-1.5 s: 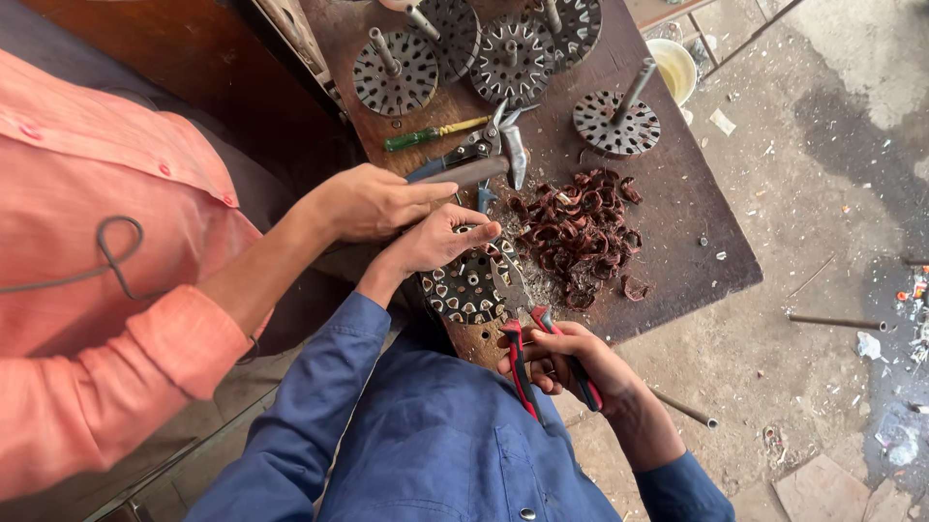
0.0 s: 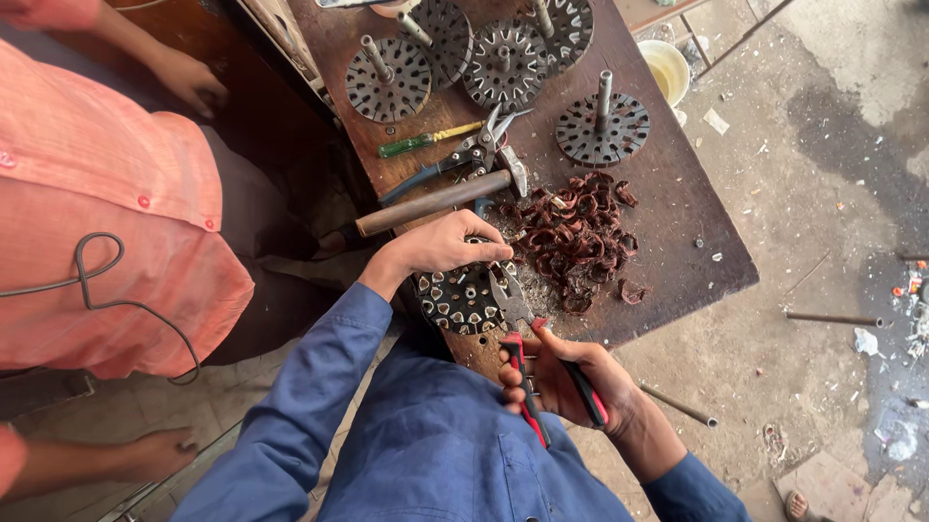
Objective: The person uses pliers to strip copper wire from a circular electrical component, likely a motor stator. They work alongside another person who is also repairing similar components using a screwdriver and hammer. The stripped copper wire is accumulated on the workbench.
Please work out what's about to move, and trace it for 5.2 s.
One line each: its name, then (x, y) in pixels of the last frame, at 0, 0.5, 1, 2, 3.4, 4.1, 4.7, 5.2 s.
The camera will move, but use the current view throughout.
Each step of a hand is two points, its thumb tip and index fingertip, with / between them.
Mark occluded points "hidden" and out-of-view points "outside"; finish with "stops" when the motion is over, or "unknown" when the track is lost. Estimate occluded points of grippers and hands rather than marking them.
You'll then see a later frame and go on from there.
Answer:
red and black handled pliers: (528, 345) (522, 334) (529, 342) (540, 349) (564, 330) (565, 329) (565, 329) (538, 346)
round motor stator with white-lined slots: (464, 286) (467, 281) (466, 285) (464, 291) (497, 280) (504, 281) (510, 283) (449, 284)
left hand: (508, 256)/(505, 260) (506, 236)/(497, 251) (502, 242)/(506, 249) (500, 244)/(502, 247) (531, 242)/(524, 239) (419, 219)/(387, 225) (536, 241)/(537, 240) (362, 223)/(371, 214)
right hand: (539, 325)/(502, 348) (505, 354)/(504, 349) (516, 362)/(514, 360) (540, 359)/(523, 343) (573, 328)/(541, 333) (655, 335)/(615, 356) (558, 327)/(537, 335) (543, 332)/(513, 351)

